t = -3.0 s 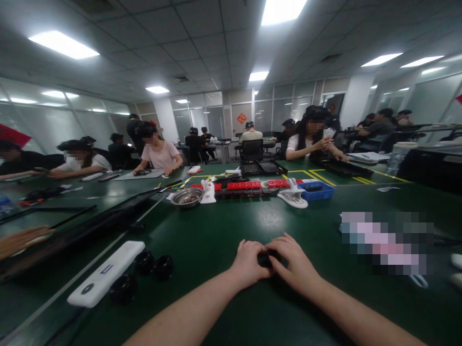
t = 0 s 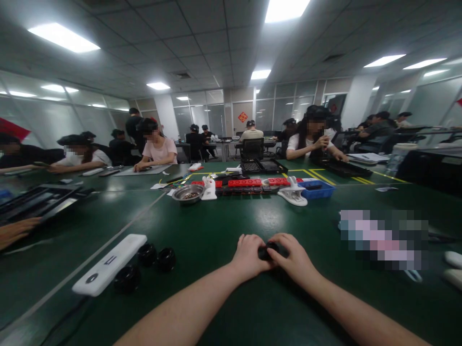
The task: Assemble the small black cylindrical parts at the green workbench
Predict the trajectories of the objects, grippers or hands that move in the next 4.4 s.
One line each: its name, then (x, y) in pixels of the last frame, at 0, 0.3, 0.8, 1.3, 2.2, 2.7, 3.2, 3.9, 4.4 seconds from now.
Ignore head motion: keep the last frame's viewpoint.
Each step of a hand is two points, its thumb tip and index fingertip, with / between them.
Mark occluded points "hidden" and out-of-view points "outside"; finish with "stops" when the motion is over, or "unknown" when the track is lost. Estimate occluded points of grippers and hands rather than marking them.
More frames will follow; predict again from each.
black cylindrical part: (269, 253) (271, 251) (269, 251) (269, 252) (267, 252) (268, 252) (269, 251) (262, 254) (197, 294)
left hand: (275, 264)/(265, 252) (271, 264)/(265, 252) (272, 265)/(265, 251) (271, 264)/(265, 251) (272, 264)/(265, 250) (272, 265)/(266, 252) (272, 265)/(265, 251) (268, 268)/(257, 254) (203, 301)/(192, 302)
right hand: (272, 249)/(268, 245) (271, 252)/(269, 241) (270, 252)/(265, 247) (272, 254)/(266, 246) (270, 251)/(264, 247) (269, 250)/(266, 247) (269, 251)/(267, 247) (277, 241)/(278, 225) (275, 248)/(273, 234)

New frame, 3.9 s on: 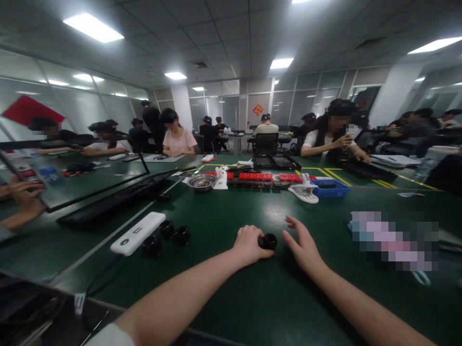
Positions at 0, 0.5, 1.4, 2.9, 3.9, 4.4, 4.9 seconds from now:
black cylindrical part: (268, 242) (207, 266) (240, 273) hidden hidden (271, 219) (276, 223)
black cylindrical part: (167, 230) (167, 230) (167, 230) (166, 228) (252, 202) (264, 202) (264, 202)
black cylindrical part: (183, 235) (183, 235) (183, 235) (176, 234) (244, 212) (275, 202) (275, 202)
left hand: (273, 254)/(263, 242) (213, 273)/(204, 273) (243, 281)/(236, 276) (157, 220)/(164, 219) (249, 201)/(249, 200) (256, 204)/(250, 197) (271, 232)/(270, 220)
right hand: (284, 231)/(285, 218) (281, 238)/(280, 225) (252, 289)/(254, 255) (163, 243)/(187, 216) (259, 204)/(257, 201) (277, 211)/(278, 209) (276, 220)/(275, 215)

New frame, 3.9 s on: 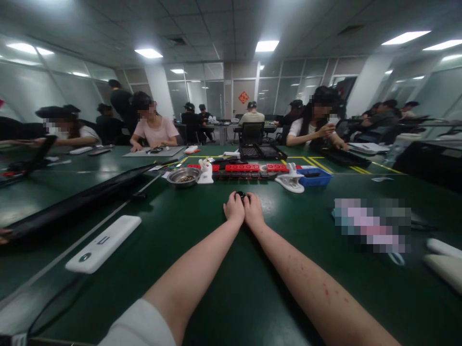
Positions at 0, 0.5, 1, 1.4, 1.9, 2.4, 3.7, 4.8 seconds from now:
black cylindrical part: hidden (259, 211) (265, 215) (267, 214) (267, 213) (269, 207) (263, 202) (263, 204)
black cylindrical part: (240, 195) (252, 195) (252, 195) (252, 195) (252, 195) (252, 195) (238, 193) (150, 231)
black cylindrical part: (229, 212) (266, 198) stops
left hand: (235, 195)/(237, 193) (243, 198)/(237, 191) (260, 226)/(258, 213) (263, 226)/(261, 218) (267, 218)/(263, 216) (260, 210)/(251, 213) (241, 199)/(240, 188) (162, 236)/(139, 206)
right hand: (247, 198)/(244, 194) (265, 204)/(266, 202) (264, 213)/(263, 208) (265, 214)/(264, 205) (268, 213)/(263, 205) (266, 212)/(267, 203) (265, 204)/(271, 204) (268, 185)/(269, 184)

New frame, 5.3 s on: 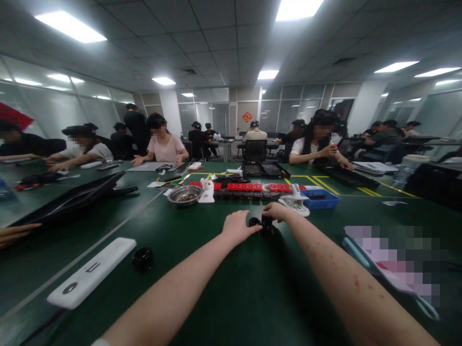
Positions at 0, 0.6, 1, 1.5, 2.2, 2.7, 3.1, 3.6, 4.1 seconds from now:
black cylindrical part: (267, 222) (283, 243) (274, 282) (250, 322) (249, 312) (251, 310) stops
black cylindrical part: (254, 224) (252, 234) (250, 228) stops
left hand: (261, 227)/(250, 213) (258, 246)/(257, 220) (254, 236)/(254, 219) outside/(251, 288) (256, 340)/(255, 300) (258, 341)/(254, 304) (260, 345)/(255, 303) outside/(256, 301) (255, 342)/(257, 305)
right hand: (262, 213)/(263, 213) (281, 242)/(275, 235) (276, 285)/(264, 271) (252, 340)/(248, 307) (259, 339)/(239, 296) (252, 335)/(242, 288) (249, 324)/(248, 294) (255, 323)/(250, 303) (255, 324)/(251, 305)

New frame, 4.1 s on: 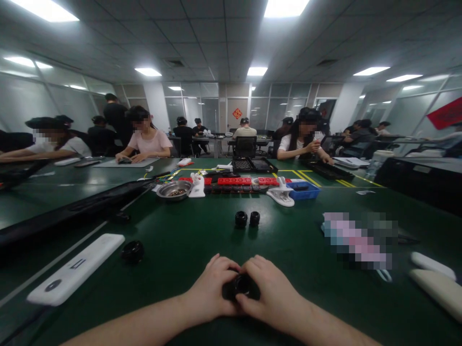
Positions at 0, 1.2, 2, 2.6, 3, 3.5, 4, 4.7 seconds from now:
left hand: (244, 315)/(246, 285) (243, 314)/(246, 279) (243, 310)/(246, 285) (242, 308)/(245, 281) (240, 305)/(245, 279) (241, 305)/(246, 278) (241, 307)/(245, 284) (242, 310)/(245, 285)
right hand: (244, 299)/(241, 284) (247, 303)/(231, 280) (244, 302)/(240, 282) (248, 310)/(234, 265) (245, 301)/(235, 268) (248, 303)/(235, 269) (240, 298)/(238, 268) (246, 292)/(238, 258)

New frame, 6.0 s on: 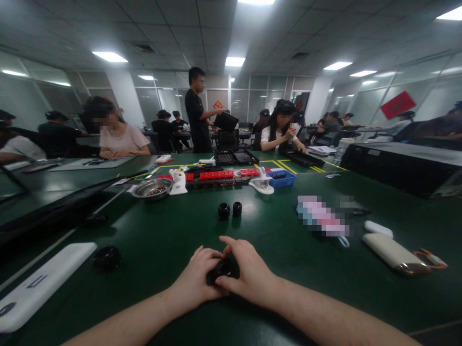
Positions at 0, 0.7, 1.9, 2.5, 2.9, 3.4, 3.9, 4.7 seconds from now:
black cylindrical part: (222, 271) (223, 272) (125, 264) (125, 263) (125, 264) (126, 264) (161, 259) (263, 223)
left hand: (228, 292)/(229, 270) (225, 291)/(229, 267) (138, 268)/(120, 279) (136, 269)/(120, 273) (135, 270)/(120, 278) (135, 271)/(122, 277) (167, 268)/(158, 270) (108, 272)/(55, 260)
right hand: (222, 283)/(220, 240) (227, 286)/(213, 245) (225, 276)/(218, 259) (226, 273)/(219, 258) (226, 273)/(220, 259) (226, 275)/(220, 262) (224, 276)/(218, 260) (259, 228)/(260, 217)

